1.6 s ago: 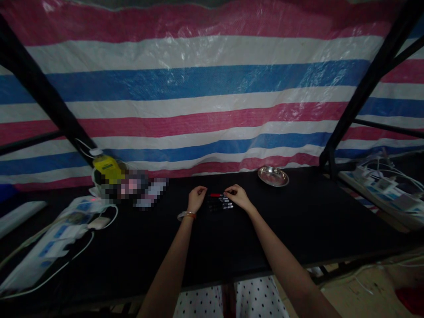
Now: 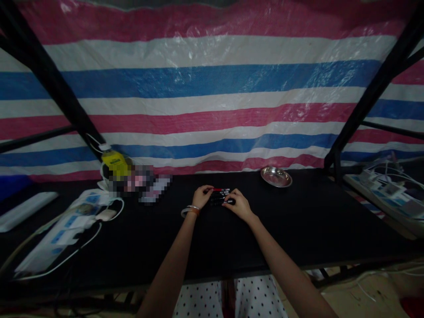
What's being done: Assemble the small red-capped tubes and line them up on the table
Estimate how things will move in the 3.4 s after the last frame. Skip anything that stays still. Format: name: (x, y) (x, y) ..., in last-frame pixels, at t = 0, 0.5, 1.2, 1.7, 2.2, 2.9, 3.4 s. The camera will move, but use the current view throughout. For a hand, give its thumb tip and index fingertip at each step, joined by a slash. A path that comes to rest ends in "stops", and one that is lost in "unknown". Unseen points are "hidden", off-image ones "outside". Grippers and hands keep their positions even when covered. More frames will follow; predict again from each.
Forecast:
black pen: (222, 202) (223, 202) (228, 190) (225, 197) (222, 196) (224, 195) (226, 198)
left hand: (213, 190)/(214, 188) (215, 192)/(217, 190) (211, 183)/(212, 187) (221, 194)/(216, 180) (224, 195)/(221, 202) (229, 198)/(226, 198) (229, 200)/(229, 197)
right hand: (224, 204)/(224, 201) (225, 205)/(224, 202) (233, 191)/(233, 193) (234, 190)/(234, 197) (230, 195)/(228, 196) (236, 194)/(233, 191) (246, 189)/(248, 185)

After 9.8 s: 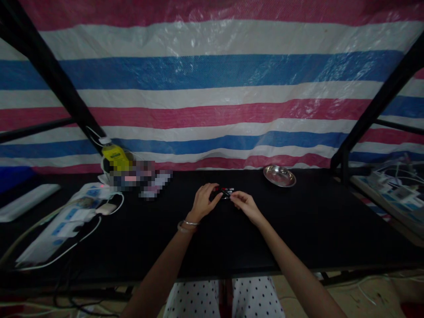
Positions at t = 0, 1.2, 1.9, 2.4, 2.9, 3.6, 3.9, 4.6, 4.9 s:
black pen: hidden (225, 198) (228, 187) (227, 191) (224, 189) (224, 197) stops
left hand: (221, 194)/(220, 188) (216, 190)/(214, 195) (208, 185)/(207, 179) (223, 197)/(222, 180) (219, 193)/(222, 189) (222, 202)/(222, 197) (227, 206)/(223, 198) (225, 203)/(226, 199) (224, 202)/(226, 198)
right hand: (230, 198)/(230, 198) (231, 200)/(229, 196) (235, 192)/(234, 192) (233, 196)/(233, 195) (241, 192)/(239, 190) (244, 195)/(239, 192) (241, 194)/(236, 193) (239, 198)/(236, 193) (235, 197)/(230, 191)

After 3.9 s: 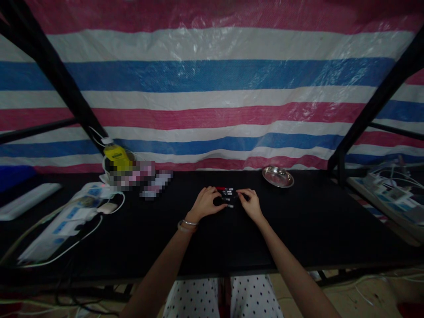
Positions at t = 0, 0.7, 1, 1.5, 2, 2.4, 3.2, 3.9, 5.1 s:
black pen: hidden hidden (225, 194) (227, 190) (241, 187) (228, 191) (221, 189) (220, 196) (221, 196)
black pen: hidden hidden hidden hidden hidden hidden hidden (224, 192) (235, 179)
left hand: (226, 206)/(222, 198) (225, 203)/(225, 199) (224, 202)/(226, 197) (215, 189)/(216, 181) (214, 188)/(212, 177) (222, 194)/(224, 183) (217, 192)/(217, 189) (217, 196)/(217, 193) (212, 186)/(210, 183)
right hand: (240, 194)/(236, 193) (238, 198)/(235, 193) (235, 197)/(229, 191) (235, 192)/(232, 191) (243, 188)/(242, 186) (235, 194)/(234, 192) (241, 192)/(238, 189) (235, 192)/(232, 189) (240, 186)/(239, 184)

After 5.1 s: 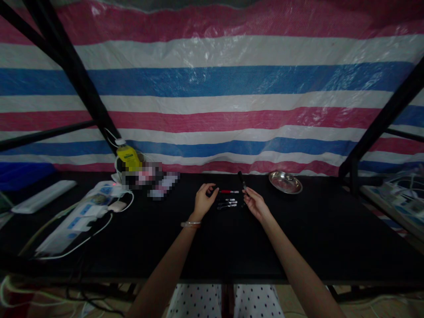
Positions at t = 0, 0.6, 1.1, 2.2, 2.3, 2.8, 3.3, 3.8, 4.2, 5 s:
red pen: (229, 192) (229, 192) (229, 192) (229, 192) (229, 192) (229, 192) (229, 192) (236, 181) (230, 183) (227, 189)
black pen: (242, 183) (230, 190) (229, 192) (226, 196) stops
left hand: (217, 189)/(216, 186) (223, 194)/(221, 180) (223, 193)/(223, 191) (222, 196)/(219, 194) (222, 197)/(219, 195) (221, 197)/(220, 195) (220, 197)/(220, 196) (214, 188)/(212, 183) (215, 188)/(211, 178) (218, 191)/(220, 189)
right hand: (246, 190)/(245, 188) (239, 194)/(238, 192) (239, 195)/(238, 192) (243, 196)/(241, 197) (244, 196)/(241, 197) (244, 197)/(242, 197) (237, 193)/(234, 191) (239, 186)/(238, 185) (237, 189)/(235, 188) (238, 190)/(235, 188)

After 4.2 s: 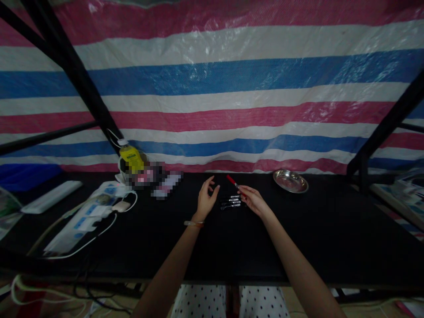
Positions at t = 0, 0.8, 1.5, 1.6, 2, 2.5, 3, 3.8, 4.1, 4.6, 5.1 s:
red pen: (234, 183) (230, 189) (227, 193) stops
red pen cap: hidden (238, 188) (248, 187) (248, 187) (247, 190) (245, 193) (249, 195) stops
left hand: (218, 187)/(214, 177) (221, 190)/(223, 188) (220, 192)/(221, 190) (220, 192)/(221, 190) (221, 193)/(222, 192) (220, 192)/(222, 192) (231, 213)/(226, 190) (227, 198)/(223, 187) stops
right hand: (240, 189)/(238, 187) (241, 189)/(238, 187) (248, 185)/(246, 184) (248, 185)/(245, 185) (247, 189)/(245, 188) (244, 193)/(244, 192) (251, 187)/(248, 194) (275, 184)/(278, 196) (275, 184)/(279, 197) (279, 185)/(279, 199) (281, 185)/(279, 198)

